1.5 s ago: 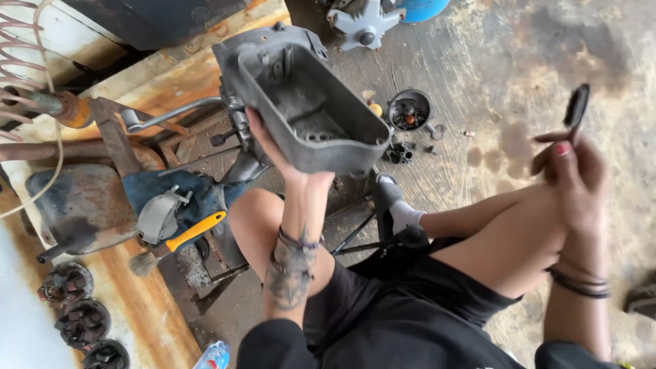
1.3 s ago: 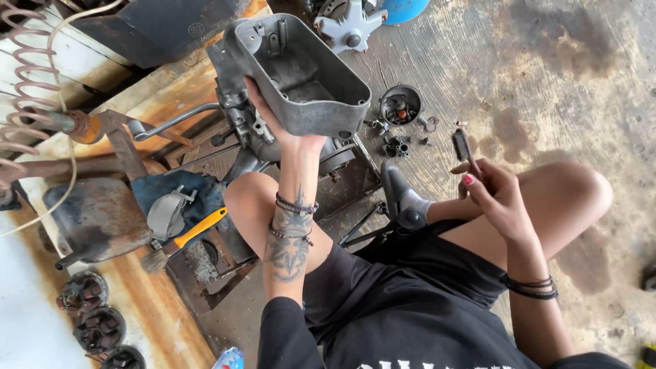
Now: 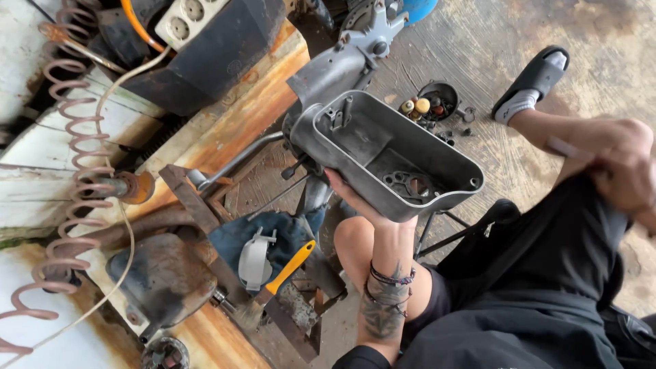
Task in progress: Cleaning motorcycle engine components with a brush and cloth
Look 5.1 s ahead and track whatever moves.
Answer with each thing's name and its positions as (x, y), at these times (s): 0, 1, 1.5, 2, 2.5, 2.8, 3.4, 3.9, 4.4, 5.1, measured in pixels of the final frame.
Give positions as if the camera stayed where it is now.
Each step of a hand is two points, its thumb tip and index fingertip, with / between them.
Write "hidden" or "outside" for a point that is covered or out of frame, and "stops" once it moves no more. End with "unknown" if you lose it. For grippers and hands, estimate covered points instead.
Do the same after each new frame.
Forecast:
gray oblong metal housing: (390, 156) (413, 181) (439, 116) (475, 92) (509, 80) (525, 108) (494, 153) (488, 145) (476, 140) (476, 140)
small red-handled wire brush: (570, 151) (490, 197) (528, 151) (518, 98) (520, 82) (539, 123) (505, 167) (497, 160) (510, 151) (408, 114)
left hand: (353, 158)/(392, 120) (374, 187)/(381, 164) (391, 113)/(417, 95) (416, 90)/(438, 86) (443, 79)/(436, 80) (473, 88)/(468, 76) (456, 89)/(448, 84) (444, 99)/(429, 95) (369, 104)/(354, 93) (286, 133)/(310, 111)
right hand: (548, 132)/(559, 136) (527, 204)/(519, 194) (528, 166)/(526, 164) (510, 125)/(492, 116) (497, 123)/(493, 109) (506, 142)/(521, 130) (485, 180)/(495, 175) (480, 173)/(487, 168) (496, 160)/(501, 160) (429, 121)/(416, 111)

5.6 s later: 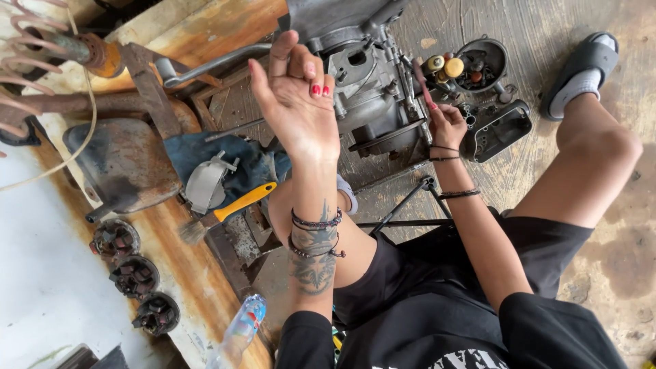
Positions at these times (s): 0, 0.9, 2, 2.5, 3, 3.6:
small red-handled wire brush: (425, 90) (420, 79) (425, 55) stops
small light gray curved metal cover: (208, 183) (208, 183) (429, 123) (508, 132) (454, 92) (429, 110)
yellow-handled paintbrush: (230, 210) (230, 210) (230, 210) (230, 210) (243, 194) (238, 204)
left hand: (254, 63)/(295, 40) (297, 53)/(327, 56) (391, 134)/(410, 91) (489, 122)/(525, 89) (244, 162)/(244, 164) (253, 178)/(248, 171)
right hand: (431, 103)/(438, 105) (432, 90)/(445, 91) (531, 145)/(516, 93) (494, 135)/(496, 120) (442, 89)/(459, 91) (428, 99)/(444, 93)

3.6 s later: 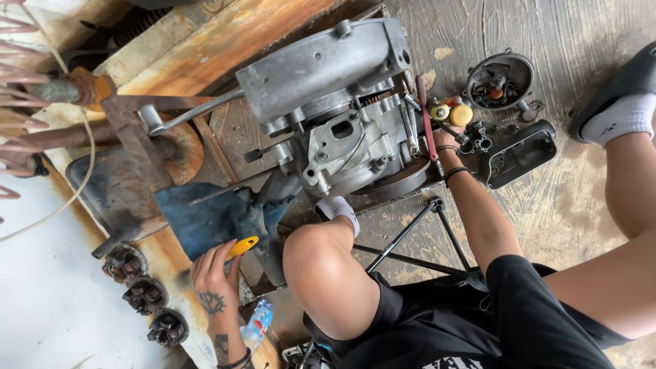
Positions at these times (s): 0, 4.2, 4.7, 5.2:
yellow-handled paintbrush: (234, 251) (409, 217) (419, 188) (382, 198)
right hand: (440, 124)/(459, 115) (441, 266)/(433, 233) (430, 220)/(426, 192) (363, 243)/(362, 222)

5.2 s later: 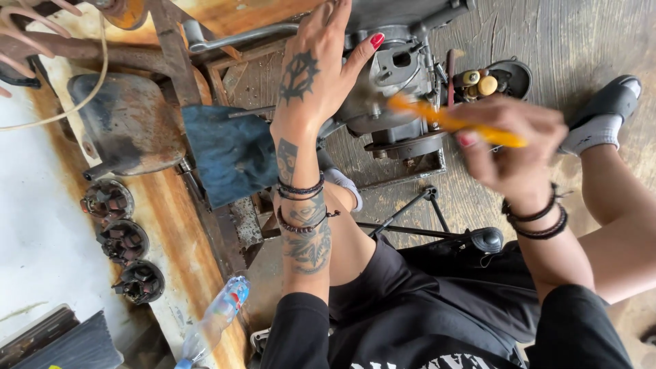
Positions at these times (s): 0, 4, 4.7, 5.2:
yellow-handled paintbrush: (446, 120) (416, 149) (402, 167) (371, 176)
right hand: (466, 115)/(457, 106) (432, 158)/(419, 148) (419, 182)/(405, 178) (374, 182)/(369, 182)

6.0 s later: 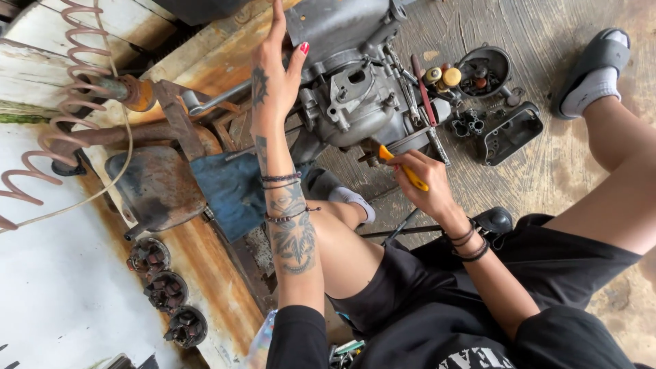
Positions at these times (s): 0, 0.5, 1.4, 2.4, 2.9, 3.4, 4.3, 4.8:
yellow-handled paintbrush: (394, 162) (355, 178) (413, 194) (431, 192) (439, 190) (443, 190) (418, 60) (402, 88)
stained blue cloth: (231, 192) (231, 192) (231, 195) (175, 118) (217, 112) (210, 124) stops
left hand: (303, 41)/outside (306, 39)/(281, 2) (289, 182)/(274, 186) (140, 121)/(124, 98) (196, 144)/(189, 145) (187, 157)/(168, 154) (305, 21)/outside (316, 30)/outside
right hand: (398, 172)/(388, 166) (362, 195)/(353, 191) (418, 204)/(411, 203) (439, 201)/(432, 200) (449, 197)/(440, 195) (448, 199)/(441, 196) (414, 64)/(418, 60) (401, 82)/(400, 82)

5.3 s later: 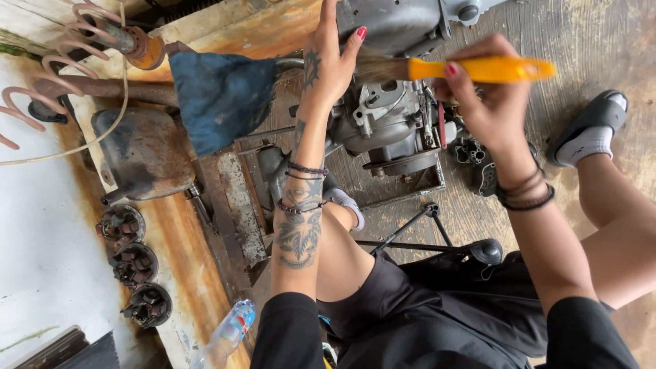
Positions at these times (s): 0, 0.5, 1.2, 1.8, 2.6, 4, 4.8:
yellow-handled paintbrush: (451, 70) (411, 65) (382, 99) (383, 85) (464, 82) (474, 92) (479, 119)
left hand: (361, 25)/outside (359, 25)/outside (356, 23)/outside (353, 25)/outside (344, 27)/outside stops
right hand: (448, 64)/(456, 61) (404, 67)/(410, 65) (385, 99)/(383, 99) (410, 86)/(390, 84) (462, 80)/(466, 74) (483, 83)/(481, 90) (486, 112)/(481, 115)

